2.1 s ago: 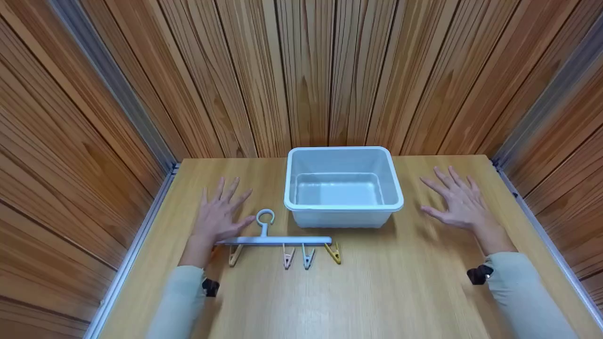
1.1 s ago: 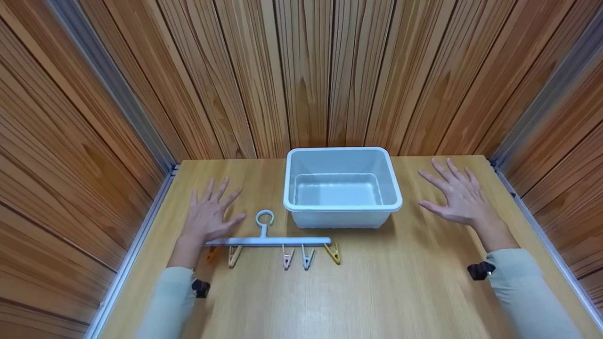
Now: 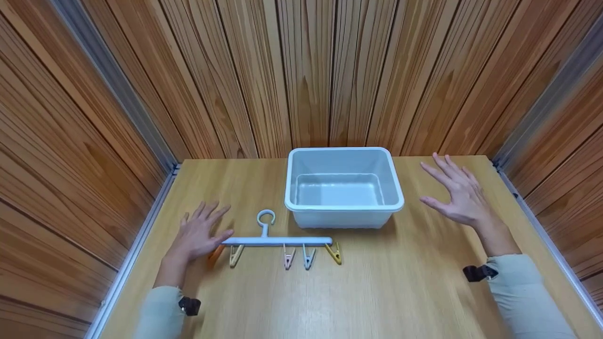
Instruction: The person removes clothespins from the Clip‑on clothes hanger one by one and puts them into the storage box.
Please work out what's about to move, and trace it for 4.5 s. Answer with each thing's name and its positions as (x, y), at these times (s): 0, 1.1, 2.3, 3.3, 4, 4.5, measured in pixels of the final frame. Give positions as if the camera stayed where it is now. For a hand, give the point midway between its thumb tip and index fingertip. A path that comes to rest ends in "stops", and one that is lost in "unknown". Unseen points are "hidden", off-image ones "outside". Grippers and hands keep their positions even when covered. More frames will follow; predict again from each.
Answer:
yellow clothespin: (336, 254) (336, 254) (336, 254) (336, 255) (332, 257) (323, 255)
left hand: (235, 219) (242, 231) (253, 243) (252, 241) (246, 242) (242, 240)
right hand: (425, 183) (426, 178) (423, 183) (424, 186) (421, 185) (413, 188)

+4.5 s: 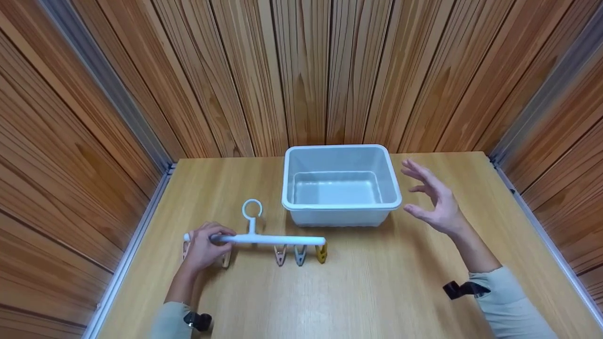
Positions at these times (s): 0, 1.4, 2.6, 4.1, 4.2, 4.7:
light blue clip-on clothes hanger: (253, 238) (245, 226) (259, 210) (288, 194) (289, 193) (295, 192)
yellow clothespin: (321, 254) (316, 239) (340, 222) (377, 194) (378, 191) (383, 188)
blue-grey clothespin: (300, 255) (295, 241) (315, 224) (351, 199) (353, 197) (358, 195)
left hand: (239, 239) (231, 227) (244, 212) (276, 199) (278, 198) (281, 199)
right hand: (411, 185) (399, 199) (391, 206) (386, 197) (387, 195) (390, 188)

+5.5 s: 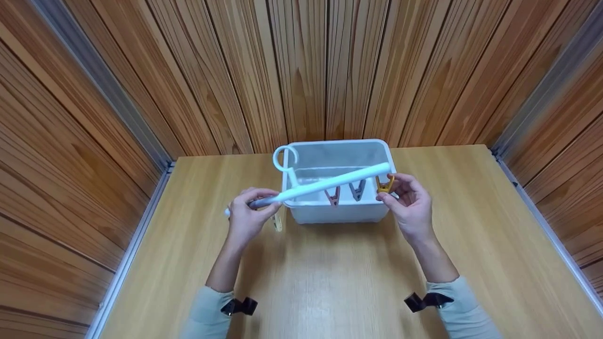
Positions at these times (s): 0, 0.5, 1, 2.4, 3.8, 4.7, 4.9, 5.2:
light blue clip-on clothes hanger: (298, 191) (303, 193) (308, 198) (310, 197) (304, 199) (301, 202) (299, 200) (295, 199)
yellow clothespin: (384, 186) (388, 186) (390, 188) (399, 185) (395, 198) (395, 207) (393, 208) (389, 208)
blue-grey clothespin: (357, 191) (363, 191) (366, 190) (371, 191) (364, 196) (363, 203) (361, 203) (354, 202)
left hand: (284, 198) (287, 202) (292, 208) (281, 212) (275, 212) (271, 212) (270, 210) (265, 207)
right hand: (387, 186) (391, 186) (393, 188) (402, 185) (398, 193) (397, 202) (393, 203) (390, 207)

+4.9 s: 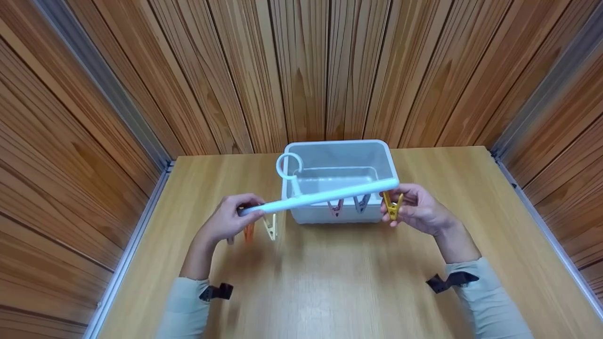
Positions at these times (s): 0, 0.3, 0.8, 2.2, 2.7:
yellow clothespin: (393, 208) (389, 209) (383, 201) (382, 193) (381, 187)
blue-grey clothespin: (361, 203) (354, 202) (349, 199) (354, 198) (352, 190)
right hand: (393, 204) (391, 208) (386, 206) (384, 197) (384, 192)

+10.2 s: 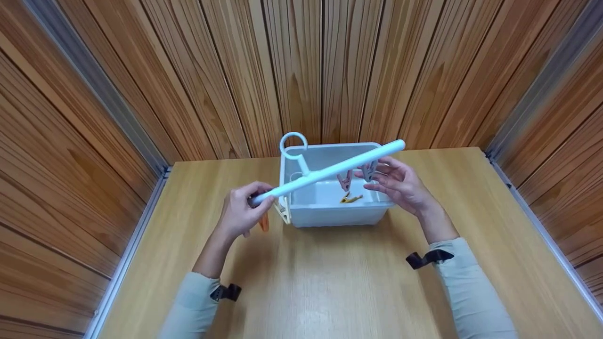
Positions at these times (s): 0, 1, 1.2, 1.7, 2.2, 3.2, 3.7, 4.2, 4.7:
light blue clip-on clothes hanger: (309, 178) (306, 181) (307, 180) (307, 180) (309, 183) (310, 191) (305, 191) stops
blue-grey clothespin: (368, 172) (363, 182) (362, 183) (364, 186) (367, 191) (372, 200) (367, 203) (362, 200) (361, 195)
right hand: (379, 169) (377, 177) (376, 177) (371, 180) (370, 187) (375, 196) (370, 201) (363, 200) (364, 198)

